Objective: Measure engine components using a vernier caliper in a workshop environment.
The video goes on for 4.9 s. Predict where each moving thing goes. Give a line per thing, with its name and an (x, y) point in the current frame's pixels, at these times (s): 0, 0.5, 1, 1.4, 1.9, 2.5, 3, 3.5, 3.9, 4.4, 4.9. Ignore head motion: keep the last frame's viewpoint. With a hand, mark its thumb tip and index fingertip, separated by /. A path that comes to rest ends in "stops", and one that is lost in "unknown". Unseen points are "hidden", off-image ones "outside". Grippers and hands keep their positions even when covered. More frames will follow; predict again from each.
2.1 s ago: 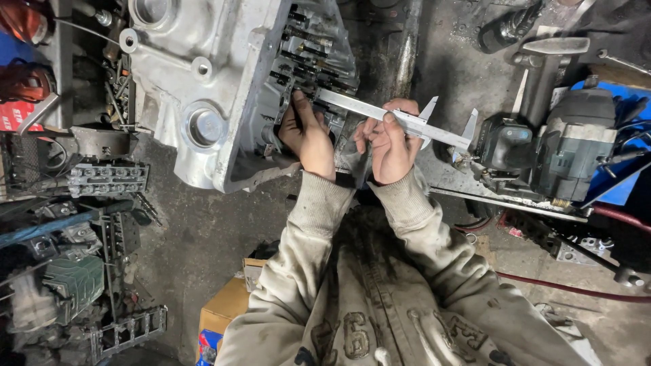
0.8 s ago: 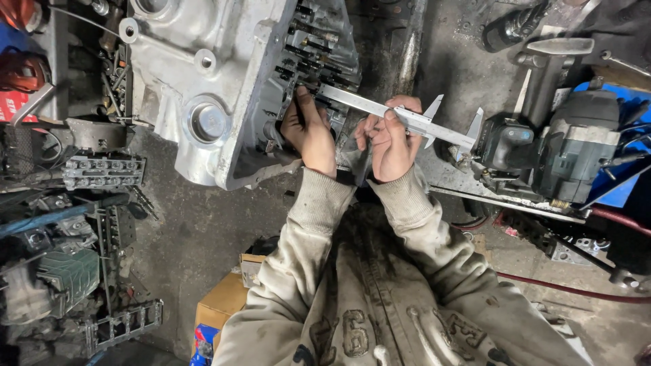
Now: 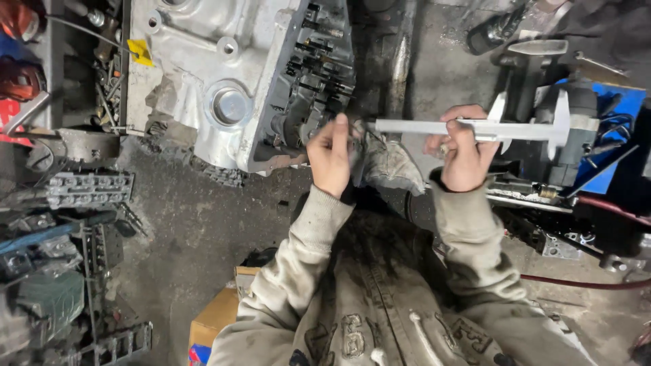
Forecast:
steel vernier caliper: (468, 129) (350, 230) (178, 298) (17, 359) outside outside outside outside outside outside outside
left hand: (342, 120)/(355, 132) (334, 229)/(341, 217) (127, 307)/(142, 278) outside/(4, 354) outside outside outside outside outside outside outside
right hand: (455, 122)/(448, 117) (353, 252)/(348, 249) (172, 304)/(188, 286) outside/(23, 347) outside outside outside outside outside outside outside

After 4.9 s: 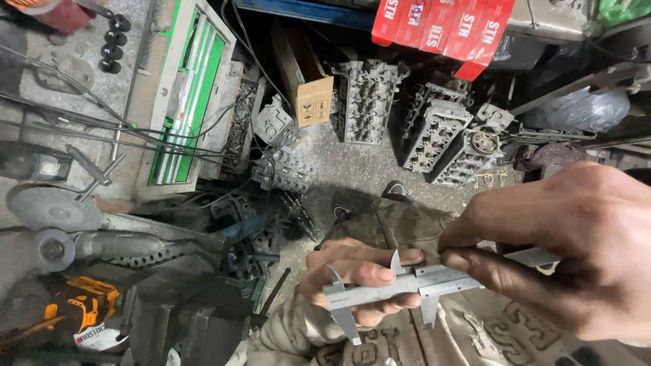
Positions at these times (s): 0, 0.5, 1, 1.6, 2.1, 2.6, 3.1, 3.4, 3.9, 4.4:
steel vernier caliper: (452, 274) (447, 273) (427, 260) (424, 262) (422, 258) (419, 255) (418, 249) (422, 236) (461, 207) (497, 134)
left hand: (388, 303)/(384, 276) (387, 299)/(383, 271) (389, 279)/(366, 255) (377, 283)/(366, 259) (382, 278)/(365, 253) (369, 273)/(358, 253) (373, 266)/(356, 243) (385, 257)/(363, 232) (431, 224)/(405, 203) (461, 159)/(423, 141)
right hand: (468, 271)/(453, 263) (461, 264)/(435, 254) (454, 283)/(436, 225) (468, 286)/(436, 234) (482, 280)/(441, 221) (472, 277)/(434, 219) (474, 275)/(432, 212) (482, 276)/(432, 228) (518, 229)/(479, 184) (560, 151)/(530, 94)

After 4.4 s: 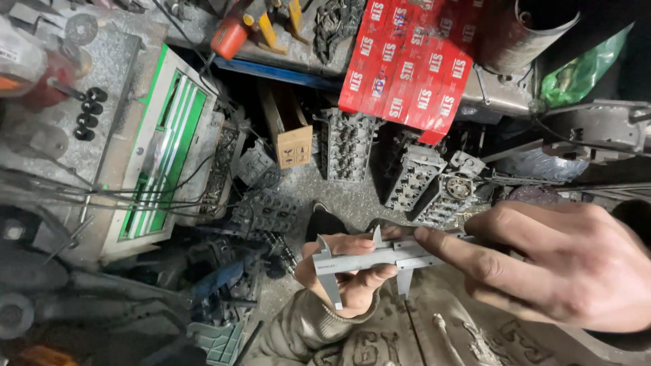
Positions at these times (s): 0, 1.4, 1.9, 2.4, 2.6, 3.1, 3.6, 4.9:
steel vernier caliper: (419, 252) (244, 64) (230, 58) (213, 42) (209, 41) (202, 37) (203, 31) (237, 56)
left hand: (394, 264)/(359, 245) (229, 80)/(220, 48) (231, 91)/(175, 41) (209, 75)/(170, 18) (208, 68)/(189, 28) (194, 62)/(180, 21) (201, 63)/(188, 26) (225, 75)/(212, 40)
right hand: (470, 279)/(435, 233) (273, 99)/(248, 30) (243, 62)/(223, 3) (219, 37)/(209, 2) (219, 34)/outside (222, 37)/outside (215, 22)/outside (256, 61)/(251, 31)

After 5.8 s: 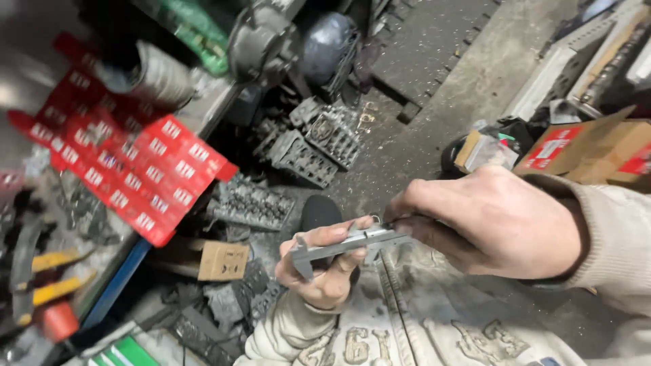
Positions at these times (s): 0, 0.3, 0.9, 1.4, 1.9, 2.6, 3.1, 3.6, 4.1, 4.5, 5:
steel vernier caliper: (392, 235) (486, 74) outside outside outside outside outside outside outside outside outside
left hand: (360, 250)/(307, 236) (453, 87)/(440, 66) outside outside outside outside outside outside outside outside outside
right hand: (407, 238)/(401, 211) (498, 85)/(494, 62) outside outside outside outside outside outside outside outside outside

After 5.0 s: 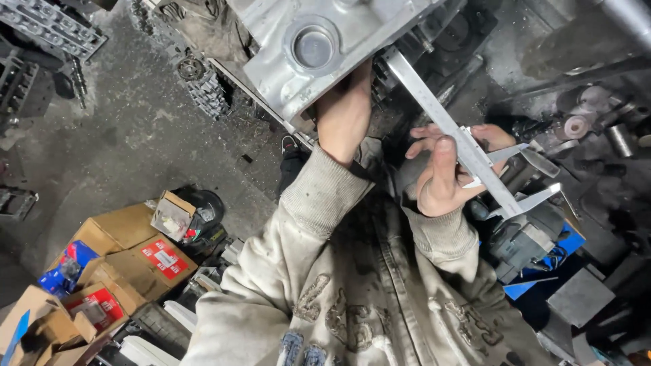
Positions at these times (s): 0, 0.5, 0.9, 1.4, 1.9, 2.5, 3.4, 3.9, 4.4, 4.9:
steel vernier caliper: (454, 135) (450, 137) (450, 136) (449, 136) (450, 135) (505, 143) (493, 116) (491, 118) (497, 123) (500, 121)
left hand: (359, 85)/(362, 50) (355, 86)/(358, 51) (348, 84)/(352, 53) (348, 86)/(353, 56) (350, 85)/(355, 51) (375, 57)/(363, 45) (376, 54)/(389, 28) (382, 61)/(395, 32) (369, 54)/(385, 36) (355, 38)/(378, 39)
right hand: (446, 141)/(478, 129) (443, 139)/(470, 133) (441, 139)/(468, 132) (442, 139)/(467, 132) (441, 138)/(468, 131) (509, 151)/(539, 144) (487, 116)/(509, 110) (487, 117)/(509, 111) (491, 118)/(513, 111) (488, 107)/(514, 98)

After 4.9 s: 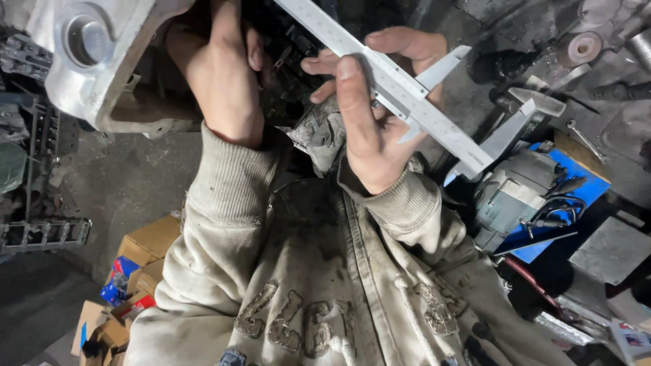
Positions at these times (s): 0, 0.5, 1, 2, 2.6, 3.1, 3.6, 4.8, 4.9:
steel vernier caliper: (371, 73) (376, 67) (374, 68) (418, 52) (403, 46) (402, 47) (404, 46) (460, 108) (433, 110)
left hand: (226, 12)/(257, 6) (221, 4)/(251, 28) (222, 7)/(256, 22) outside/(298, 13) outside/(303, 9) outside/(307, 7) outside (271, 15)/(295, 34) (270, 14)/(295, 53)
right hand: (349, 59)/(378, 40) (349, 58)/(375, 40) (349, 62)/(376, 40) (414, 50)/(440, 33) (390, 41)/(418, 31) (388, 42)/(416, 31) (389, 44)/(419, 31) (466, 109)/(491, 96) (445, 110)/(469, 96)

